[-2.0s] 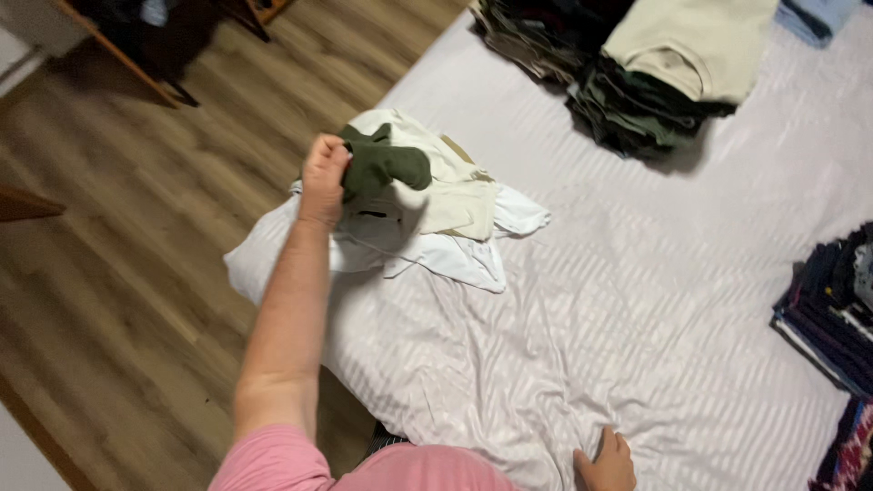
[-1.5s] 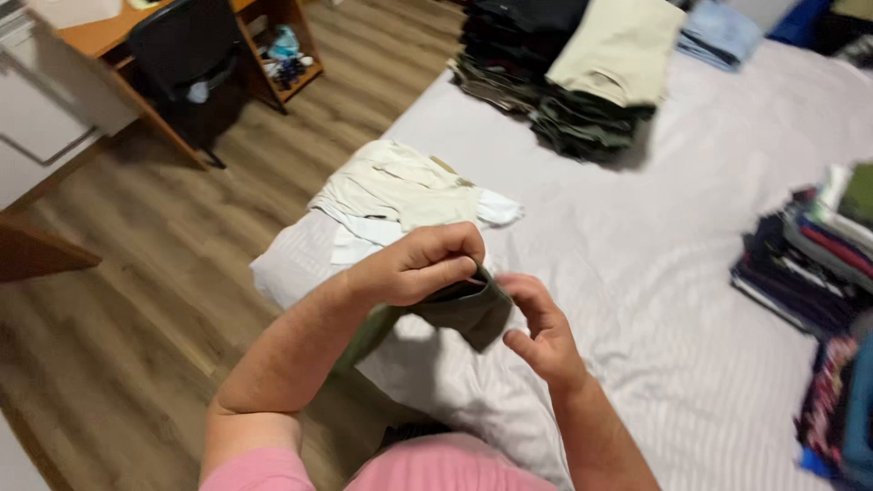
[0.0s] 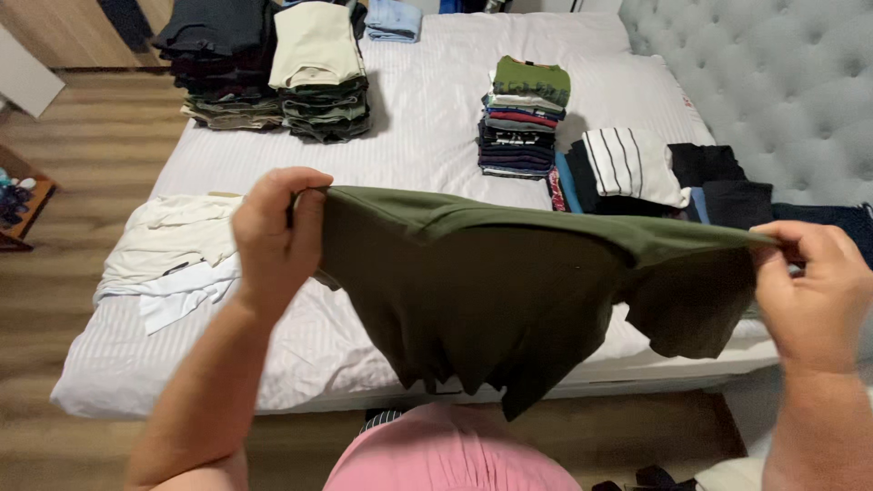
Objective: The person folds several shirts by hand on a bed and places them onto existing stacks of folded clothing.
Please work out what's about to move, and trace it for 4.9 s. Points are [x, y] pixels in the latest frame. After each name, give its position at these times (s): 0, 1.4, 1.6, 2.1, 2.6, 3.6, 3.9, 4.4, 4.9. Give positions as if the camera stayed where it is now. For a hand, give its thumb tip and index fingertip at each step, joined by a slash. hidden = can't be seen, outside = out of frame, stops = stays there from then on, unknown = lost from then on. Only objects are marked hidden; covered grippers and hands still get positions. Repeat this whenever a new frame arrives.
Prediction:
olive green t-shirt: [505, 284] [369, 84] [379, 153] [391, 247] [393, 251] [395, 223] [390, 206] [391, 204] [397, 249]
left hand: [309, 190]/[322, 182] [265, 127]/[267, 117] [287, 218]/[287, 208] [307, 367]/[309, 361] [283, 323]/[268, 317] [322, 183]/[321, 187] [312, 170]/[313, 172] [308, 180]/[305, 179] [295, 309]/[279, 316]
right hand: [766, 244]/[760, 235] [521, 113]/[514, 107] [502, 197]/[496, 193] [486, 351]/[486, 349] [501, 310]/[527, 307] [458, 181]/[468, 187] [459, 168]/[462, 171] [468, 175]/[469, 171] [358, 188]/[359, 188]

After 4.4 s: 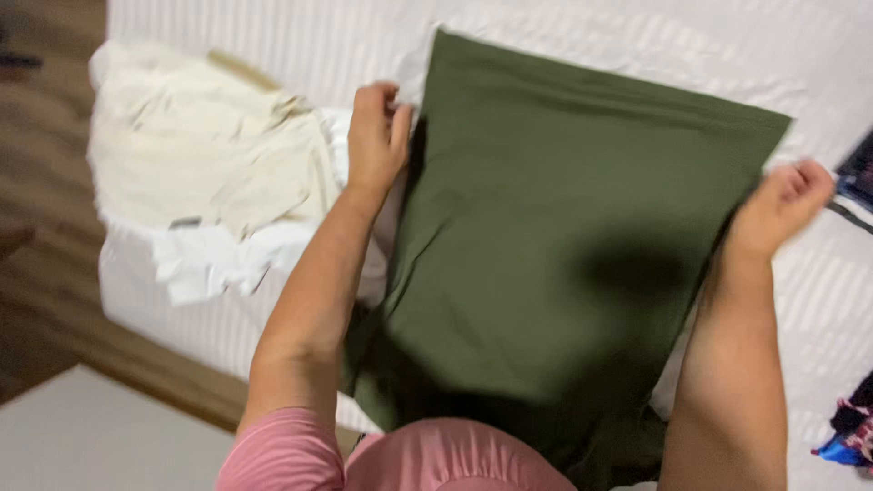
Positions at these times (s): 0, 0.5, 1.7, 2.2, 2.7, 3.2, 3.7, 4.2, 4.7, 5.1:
olive green t-shirt: [559, 252] [532, 248] [567, 267] [570, 286] [573, 295] [566, 310] [564, 309] [564, 303] [569, 299] [574, 294]
left hand: [403, 105]/[396, 92] [350, 326]/[332, 311] [503, 473]/[504, 461] [421, 428]/[423, 401] [418, 439]/[418, 416] [408, 429]/[411, 415] [406, 427]/[412, 415] [408, 433]/[415, 419] stops
right hand: [791, 172]/[805, 162] [508, 161]/[510, 161] [606, 260]/[616, 245] [516, 395]/[531, 389] [540, 401]/[562, 392] [533, 415]/[541, 415] [511, 390]/[522, 381] [557, 439]/[562, 435] [519, 389]/[531, 379] [540, 400]/[541, 397]

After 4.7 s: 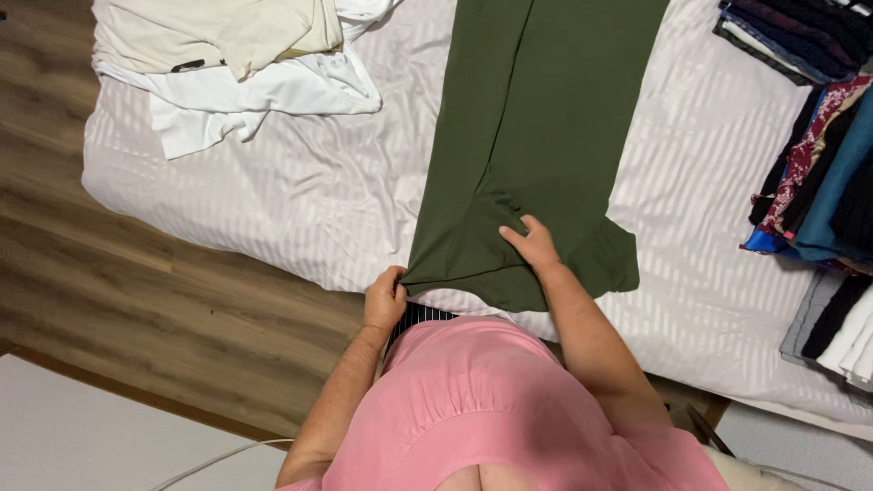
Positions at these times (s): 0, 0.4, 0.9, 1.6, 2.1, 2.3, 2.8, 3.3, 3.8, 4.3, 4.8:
olive green t-shirt: [535, 139] [538, 135] [537, 137] [535, 131] [545, 153] [560, 140] [552, 115] [537, 116] [510, 123] [519, 125] [521, 141]
left hand: [400, 284]/[406, 270] [401, 284]/[408, 270] [403, 286]/[410, 272] [400, 269]/[403, 252] [599, 81]/[587, 85] [667, 20]/[647, 16] outside [544, 15]/[546, 11] [459, 261]/[446, 245] [444, 247]/[439, 247] [500, 306]/[517, 292]
right hand: [498, 224]/[508, 224] [517, 232]/[518, 238] [517, 228]/[524, 207] [539, 247]/[549, 231] [607, 255]/[637, 253] [604, 257]/[624, 259] [559, 295]/[566, 263] [505, 279]/[510, 248] [510, 310]/[541, 291] [527, 310]/[527, 300] [525, 322]/[525, 301]

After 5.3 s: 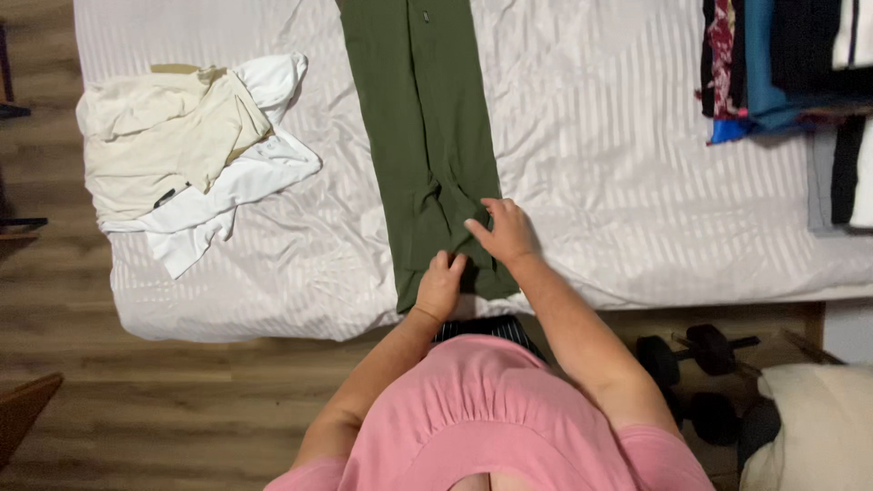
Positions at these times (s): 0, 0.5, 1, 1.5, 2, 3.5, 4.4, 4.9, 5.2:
olive green t-shirt: [430, 130] [419, 129] [418, 112] [425, 158] [426, 168] [429, 176] [432, 177] [440, 183] [425, 144]
left hand: [457, 273]/[462, 255] [387, 210]/[388, 203] outside/[353, 6] [369, 164]/[375, 156] [384, 152]/[381, 144] [377, 196]/[373, 187] [380, 201]/[379, 196] [413, 275]/[411, 279] [380, 175]/[383, 190]
right hand: [469, 222]/[483, 202] [453, 137]/[467, 121] outside [491, 134]/[475, 121] [444, 147]/[443, 125] [482, 116]/[482, 105] [465, 68]/[480, 57] [481, 254]/[483, 257] [487, 156]/[487, 162]

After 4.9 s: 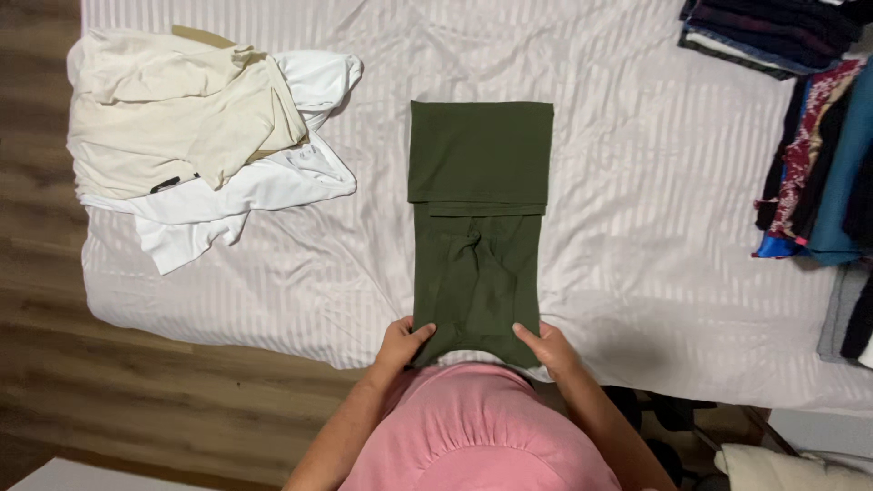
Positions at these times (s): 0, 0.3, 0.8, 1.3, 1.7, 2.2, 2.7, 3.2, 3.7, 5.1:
olive green t-shirt: [479, 229] [479, 196] [482, 178] [478, 177] [479, 177] [479, 178] [478, 186] [552, 221] outside outside
left hand: [435, 326]/[431, 328] [431, 231]/[423, 236] [419, 217]/[414, 218] [423, 211]/[423, 217] [423, 206]/[416, 213] [416, 195]/[402, 197] [449, 202]/[435, 193] [459, 240]/[431, 243] [466, 236]/[411, 230] [467, 232]/[415, 228]
right hand: [513, 324]/[512, 323] [546, 231]/[541, 230] [542, 215]/[553, 213] [536, 121]/[547, 122] [552, 131]/[563, 131] [540, 197]/[565, 188] [504, 212]/[485, 207] [587, 234]/[574, 222] outside outside

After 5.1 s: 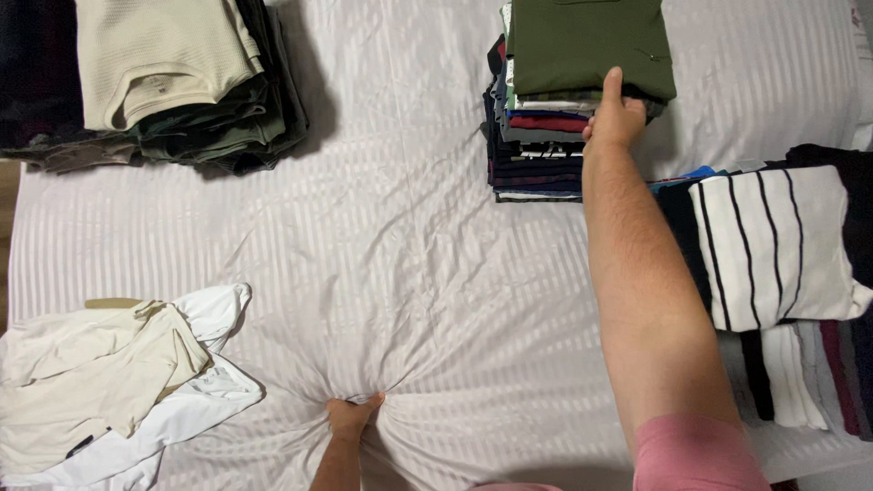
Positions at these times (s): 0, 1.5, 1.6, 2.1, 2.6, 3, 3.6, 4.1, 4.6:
olive green t-shirt: [589, 45] hidden hidden hidden [574, 10] stops
cream t-shirt with black lettering: [93, 382] [63, 384] [57, 389] outside outside outside outside outside outside
left hand: [385, 396]/[338, 404] [131, 391]/[129, 388] [120, 392]/[120, 385] outside outside outside outside outside unknown
right hand: [619, 68]/[612, 99] [392, 407]/[411, 408] [392, 408]/[409, 417] [404, 407]/[427, 403] outside outside outside outside outside

